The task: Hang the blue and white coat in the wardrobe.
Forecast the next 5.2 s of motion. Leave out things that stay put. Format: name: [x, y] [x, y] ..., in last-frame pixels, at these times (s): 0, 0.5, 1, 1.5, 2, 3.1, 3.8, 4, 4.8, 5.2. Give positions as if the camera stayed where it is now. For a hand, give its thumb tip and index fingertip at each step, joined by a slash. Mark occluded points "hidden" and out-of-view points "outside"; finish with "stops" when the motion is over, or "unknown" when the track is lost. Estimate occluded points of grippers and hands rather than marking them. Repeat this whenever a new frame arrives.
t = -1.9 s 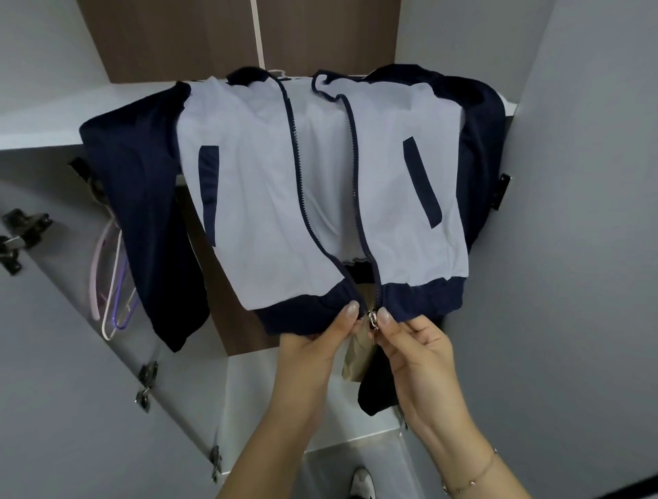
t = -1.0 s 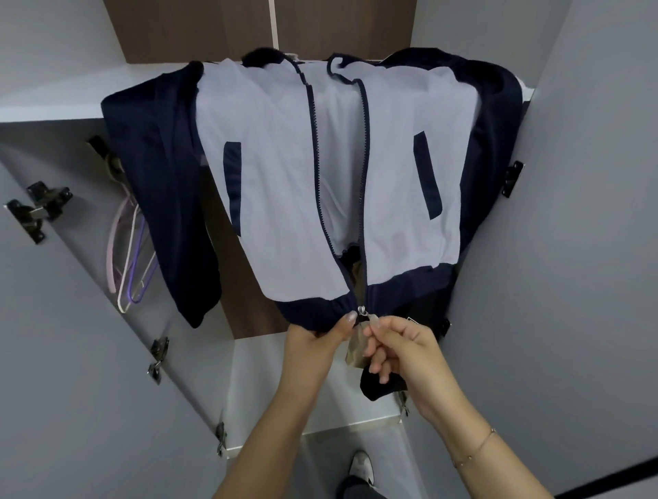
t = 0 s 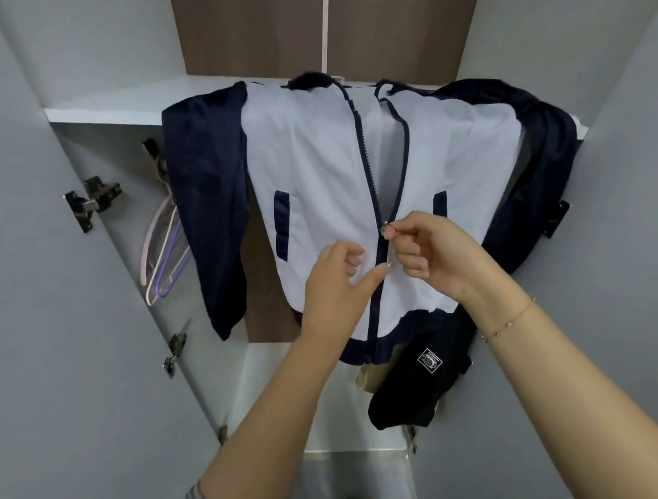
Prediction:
navy blue and white coat: [355, 206] [364, 220] [372, 222] [369, 223] [370, 215] [336, 236] [351, 336] [390, 364] [403, 315] [388, 310]
white clothes hanger: [337, 79] [337, 79] [337, 79] [337, 79] hidden [345, 78] [425, 199] [441, 231] [428, 193] [420, 203]
left hand: [389, 267]/[365, 255] [373, 255]/[364, 258] [377, 191]/[370, 200] [382, 96]/[368, 107] [377, 98]/[368, 108] [314, 93]/[292, 85] [323, 186]/[331, 196] [355, 223]/[364, 228] [383, 229]/[396, 216] [381, 236]/[395, 222]
right hand: [391, 227]/[388, 239] [405, 101]/[396, 107] [403, 60]/[394, 56] [380, 50]/[369, 45] [367, 22]/[358, 9] [347, 94]/[373, 103] [413, 234]/[434, 250] [450, 271]/[434, 277] [427, 197]/[427, 204] [423, 236]/[422, 224]

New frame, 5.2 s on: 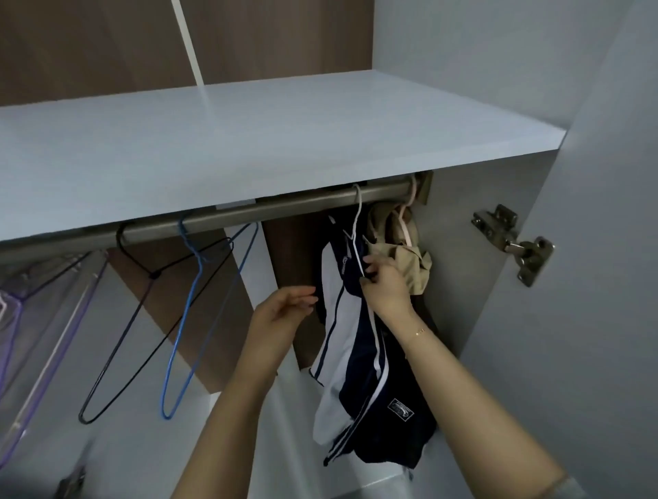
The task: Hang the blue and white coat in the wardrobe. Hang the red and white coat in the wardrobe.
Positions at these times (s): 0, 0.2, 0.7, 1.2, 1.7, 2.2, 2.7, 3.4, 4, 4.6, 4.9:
left hand: [304, 311]/[318, 290] [330, 317]/[342, 304] outside unknown
right hand: [365, 279]/[363, 261] [389, 314]/[378, 295] outside unknown

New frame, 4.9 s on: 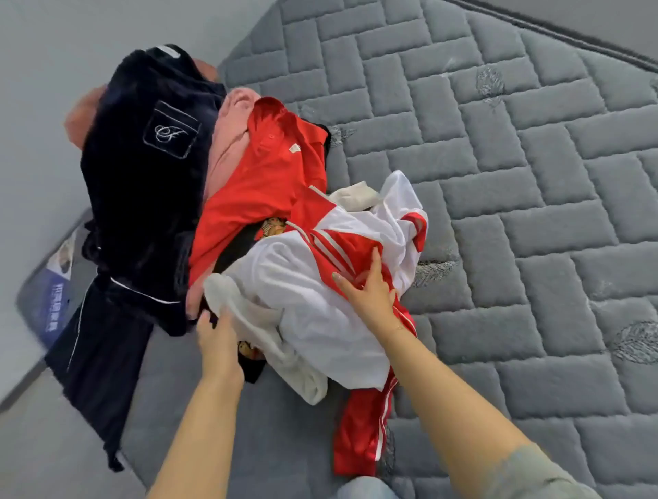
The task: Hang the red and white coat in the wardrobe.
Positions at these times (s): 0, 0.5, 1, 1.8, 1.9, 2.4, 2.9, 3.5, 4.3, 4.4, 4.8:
red and white coat: [344, 293] [343, 289] [332, 437] outside outside outside outside outside hidden hidden hidden
left hand: [227, 305]/[215, 305] [252, 351]/[259, 339] outside outside outside outside unknown
right hand: [335, 269]/[378, 243] [358, 277]/[348, 286] outside outside outside unknown

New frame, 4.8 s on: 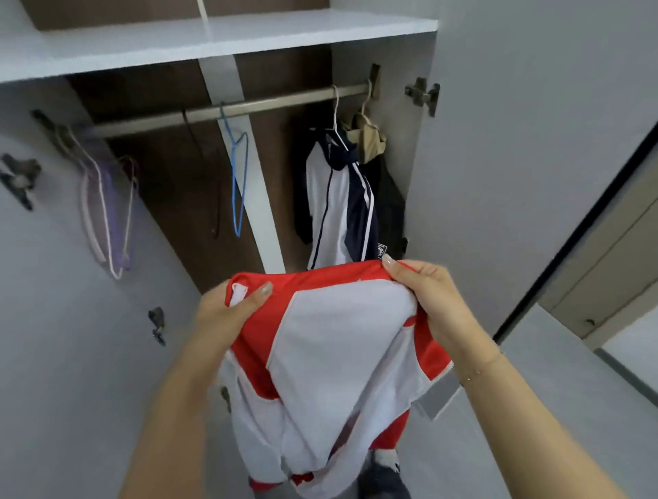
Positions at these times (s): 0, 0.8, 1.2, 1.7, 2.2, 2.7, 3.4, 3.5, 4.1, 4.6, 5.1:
red and white coat: [334, 365] [242, 245] [213, 257] [231, 273] [276, 269] [339, 321] [306, 327] [299, 310] [268, 313] [321, 311] [330, 299]
blue clothes hanger: [237, 175] [237, 175] [253, 175] [305, 213] [336, 281] [357, 304] [249, 195] [251, 178] [199, 200] [275, 256] [301, 211]
left hand: [272, 280]/[266, 288] [210, 188]/[216, 198] [196, 187]/[202, 205] [212, 203]/[216, 210] [243, 210]/[246, 206] [340, 236]/[342, 234] [215, 222]/[232, 229] [210, 198]/[224, 206] [123, 210]/[150, 220] [234, 258]/[230, 258] [277, 228]/[273, 222]
right hand: [380, 258]/[371, 275] [243, 164]/[242, 177] [226, 123]/[223, 128] [309, 184]/[313, 199] [348, 249]/[366, 259] [352, 272]/[379, 290] [370, 252]/[367, 250] [337, 289]/[330, 278] [317, 249]/[306, 250] [353, 179]/[369, 190] [355, 203]/[343, 191]

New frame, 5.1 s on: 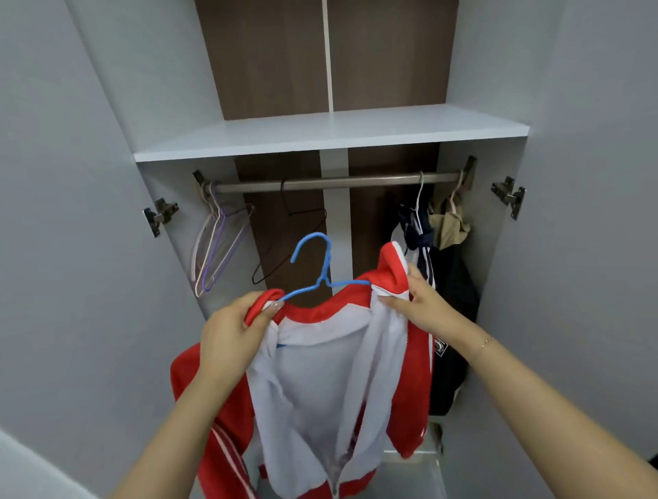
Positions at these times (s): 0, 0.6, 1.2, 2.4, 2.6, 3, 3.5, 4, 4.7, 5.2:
red and white coat: [314, 386] [338, 364] [335, 300] [303, 135] [310, 155] [301, 201] [301, 201] [301, 201] [288, 198] [278, 205]
blue clothes hanger: [324, 288] [329, 257] [321, 182] [305, 83] [310, 105] [313, 115] stops
left hand: [279, 300]/[281, 294] [274, 291]/[278, 274] [272, 183]/[279, 189] [290, 91]/[283, 98] [293, 109]/[292, 114] [293, 99]/[295, 95] [285, 116]/[293, 112] [293, 272]/[297, 270] [291, 288]/[295, 281] [280, 308]/[280, 297]
right hand: [376, 295]/[372, 280] [378, 249]/[382, 238] [386, 205]/[389, 179] [334, 88]/[334, 91] [350, 106]/[345, 106] [351, 88]/[345, 88] [330, 116]/[317, 115] [324, 260]/[314, 258] [319, 299]/[312, 297] [296, 303]/[289, 304]

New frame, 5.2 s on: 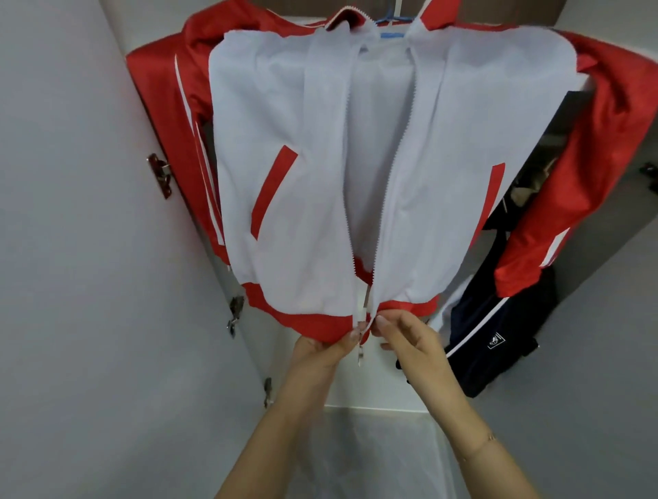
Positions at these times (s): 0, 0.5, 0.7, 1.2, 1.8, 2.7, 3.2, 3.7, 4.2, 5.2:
red and white coat: [370, 175] [371, 188] [371, 184] [362, 195] [365, 183] [366, 155] [382, 143] [395, 124] [398, 146] [422, 268]
blue clothes hanger: [392, 23] [392, 23] [392, 23] [392, 23] [392, 23] [392, 23] [392, 23] [397, 42] [402, 60] [493, 139]
left hand: [364, 330]/[352, 303] [362, 342]/[360, 321] [360, 342]/[357, 324] [345, 348]/[344, 337] [369, 265]/[352, 283] [394, 152]/[380, 156] [418, 33]/[397, 28] [422, 37]/[394, 37] [398, 52]/[395, 36] [463, 138]/[449, 139]
right hand: [380, 318]/[370, 317] [356, 363]/[359, 374] [354, 359]/[353, 369] [381, 259]/[373, 269] [369, 218]/[363, 236] outside outside outside outside/[440, 32] [511, 254]/[523, 127]

